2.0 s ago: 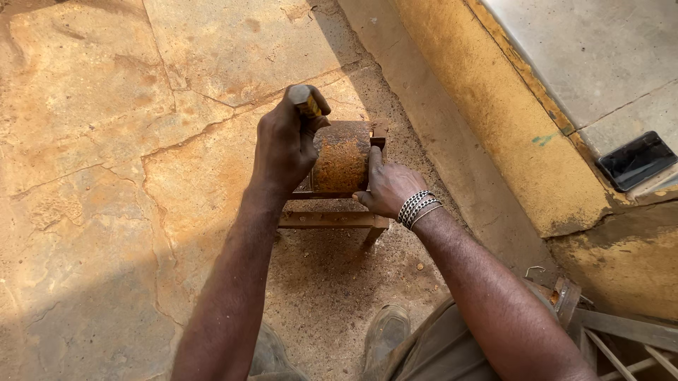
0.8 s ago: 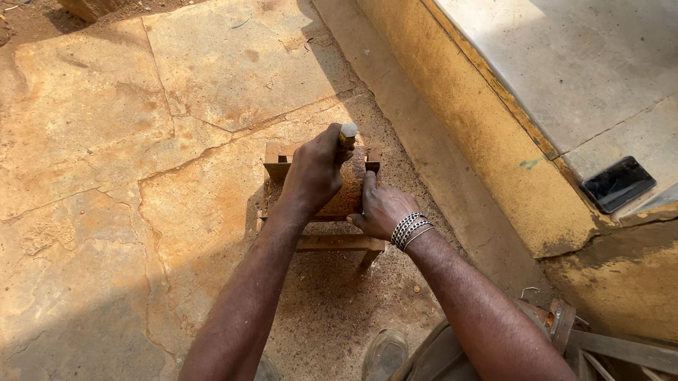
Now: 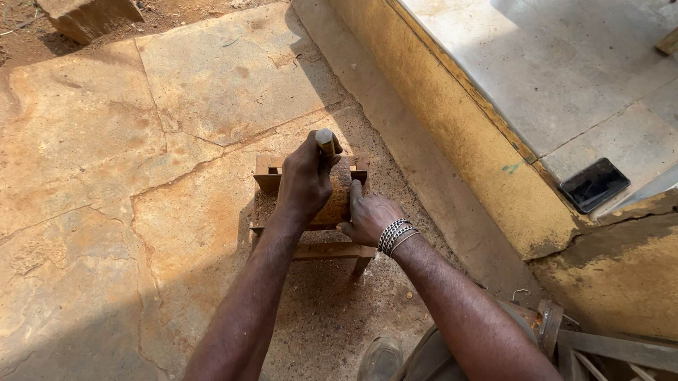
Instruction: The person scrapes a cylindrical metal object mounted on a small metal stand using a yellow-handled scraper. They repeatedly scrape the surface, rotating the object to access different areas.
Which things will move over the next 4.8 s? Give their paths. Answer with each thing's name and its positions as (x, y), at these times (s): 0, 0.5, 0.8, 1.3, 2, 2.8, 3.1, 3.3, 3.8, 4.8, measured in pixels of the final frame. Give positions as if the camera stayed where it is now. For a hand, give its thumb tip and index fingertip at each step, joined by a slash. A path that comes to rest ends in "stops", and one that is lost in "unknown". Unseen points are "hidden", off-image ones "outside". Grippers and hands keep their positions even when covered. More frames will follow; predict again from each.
yellow-handled metal scraper: (326, 147) (331, 153) (338, 162) (371, 150) (370, 157) (368, 159) (373, 156) (376, 155) (366, 159) (351, 164)
rusty metal cylinder: (333, 190) (329, 195) (334, 201) (350, 188) (355, 187) stops
left hand: (329, 158)/(331, 146) (330, 162)/(332, 154) (336, 170)/(336, 166) (347, 200)/(326, 155) (354, 200)/(320, 163) (354, 198)/(323, 160) (355, 199)/(323, 159) (353, 200)/(326, 160) stops
right hand: (343, 229)/(360, 180) (345, 183)/(354, 159) (324, 172)/(331, 152) (360, 152)/(370, 146) (368, 155)/(370, 146) (367, 156)/(372, 148) (372, 156)/(376, 149) (367, 151)/(374, 142) (350, 159)/(354, 152) (335, 168)/(341, 162)

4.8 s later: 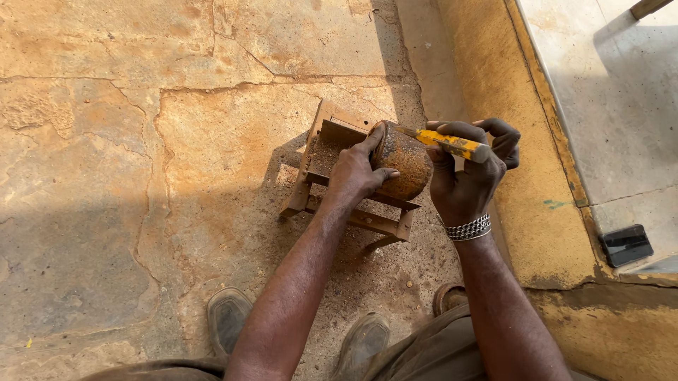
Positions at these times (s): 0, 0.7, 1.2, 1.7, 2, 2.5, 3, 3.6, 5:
yellow-handled metal scraper: (441, 142) (415, 157) (425, 145) (425, 146) (427, 142) (420, 139) (437, 144) (476, 132) (458, 154)
right hand: (420, 140)/(429, 136) (408, 155)/(417, 146) (416, 145)/(428, 138) (421, 147)/(426, 142) (419, 145)/(430, 137) (414, 143)/(421, 136) (431, 149)/(441, 139) (453, 133)/(459, 126) (447, 150)/(449, 143)

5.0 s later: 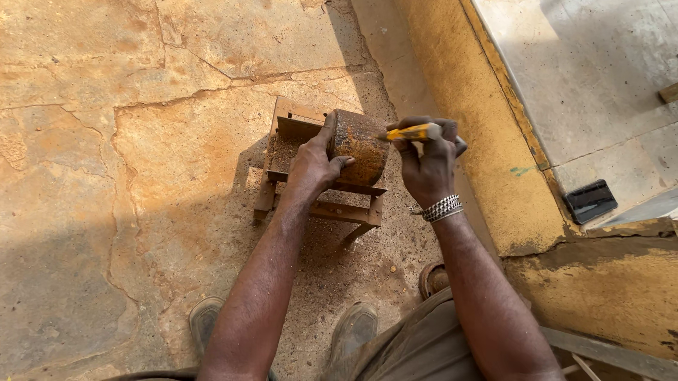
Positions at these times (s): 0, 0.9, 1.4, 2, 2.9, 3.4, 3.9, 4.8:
yellow-handled metal scraper: (409, 133) (395, 126) (378, 118) (386, 110) (375, 120) (373, 123) (396, 146) (529, 249)
rusty metal cylinder: (359, 148) (356, 151) (356, 148) (363, 145) (356, 148) (355, 148) (361, 142) (347, 132)
left hand: (350, 163)/(329, 110) (349, 162)/(327, 108) (355, 158)/(328, 108) (358, 160)/(330, 114) (355, 161)/(328, 114) (352, 161)/(326, 117) (354, 158)/(327, 111) (336, 142)/(312, 127)
right hand: (398, 132)/(399, 124) (380, 131)/(384, 122) (369, 122)/(373, 112) (371, 116)/(370, 110) (368, 125)/(372, 114) (367, 130)/(369, 118) (382, 149)/(393, 141) (502, 234)/(507, 232)

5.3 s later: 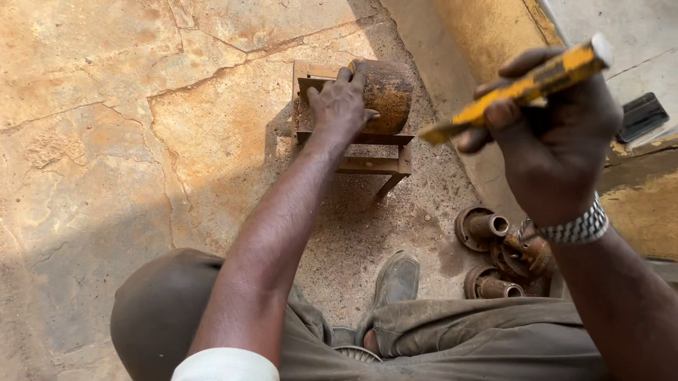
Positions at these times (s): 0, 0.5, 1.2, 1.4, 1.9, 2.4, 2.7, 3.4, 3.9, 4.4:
yellow-handled metal scraper: (514, 91) (412, 94) (424, 87) (419, 87) (424, 81) (429, 85) (407, 91) (414, 105) (410, 81) (422, 93)
rusty metal cylinder: (380, 97) (388, 117) (395, 115) (393, 118) (395, 111) (399, 111) (395, 109) stops
left hand: (366, 115)/(359, 63) (356, 102)/(364, 82) (361, 106)/(365, 88) (363, 97)/(368, 72) (371, 112)/(361, 77) (372, 112)/(366, 76) (365, 100)/(367, 83) (375, 105)/(364, 83) (377, 119)/(367, 95) (362, 104)/(362, 76)
right hand: (503, 92)/(512, 75) (401, 93)/(411, 85) (406, 81)/(413, 74) (407, 86)/(413, 81) (408, 75)/(416, 68) (410, 76)/(418, 68) (408, 83)/(415, 76) (403, 96)/(411, 92) (405, 74)/(413, 66) (424, 83)/(432, 74)

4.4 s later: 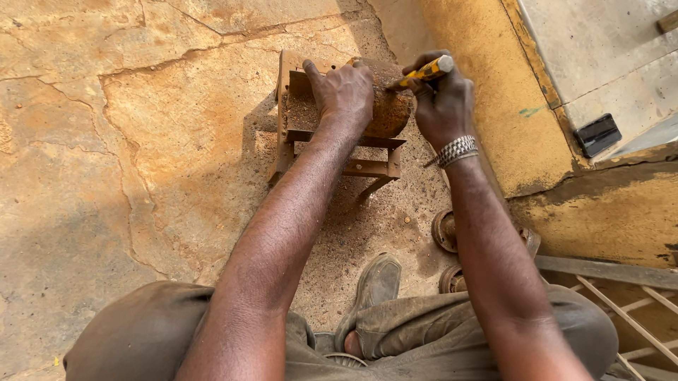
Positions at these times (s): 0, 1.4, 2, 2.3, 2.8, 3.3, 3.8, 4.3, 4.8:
yellow-handled metal scraper: (421, 74) (434, 63) (435, 71) (425, 63) (426, 61) (436, 51) (441, 58) (441, 57) (440, 84)
left hand: (349, 87)/(349, 57) (351, 85)/(355, 53) (348, 82)/(353, 52) (351, 84)/(356, 51) (351, 87)/(353, 73) (349, 87)/(350, 57) (347, 93)/(353, 63) (354, 93)/(351, 62) (355, 90)/(350, 74)
right hand: (423, 64)/(433, 55) (424, 61)/(454, 43) (430, 60)/(467, 44) (428, 60)/(459, 35) (429, 59)/(457, 31) (434, 52)/(460, 18) (437, 63)/(461, 31) (433, 60)/(460, 28) (429, 83)/(462, 61)

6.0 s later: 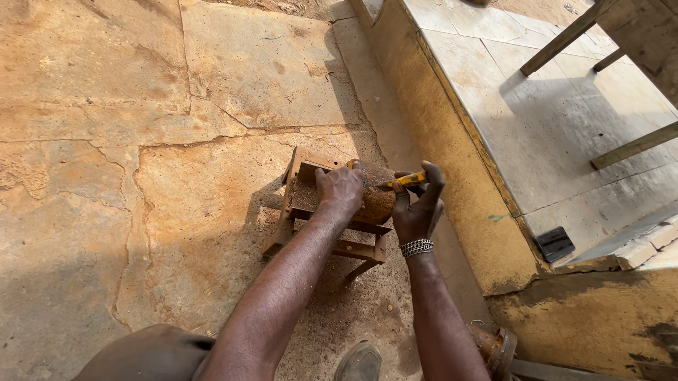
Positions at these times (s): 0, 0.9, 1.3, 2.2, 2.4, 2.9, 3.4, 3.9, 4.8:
yellow-handled metal scraper: (406, 181) (390, 185) (403, 195) (390, 188) (385, 189) (391, 190) (395, 187) (404, 188) (397, 189)
left hand: (350, 184)/(348, 173) (350, 185)/(348, 176) (352, 179)/(349, 174) (352, 181)/(351, 171) (346, 185)/(348, 176) (351, 178)/(348, 175) (358, 201)/(351, 173) (364, 202)/(349, 178) (358, 196)/(345, 179)
right hand: (396, 185)/(421, 172) (391, 185)/(413, 174) (385, 185)/(409, 176) (381, 191)/(404, 179) (387, 194)/(407, 181) (384, 195)/(403, 180) (387, 191)/(408, 178) (396, 189)/(415, 180) (399, 195)/(419, 186)

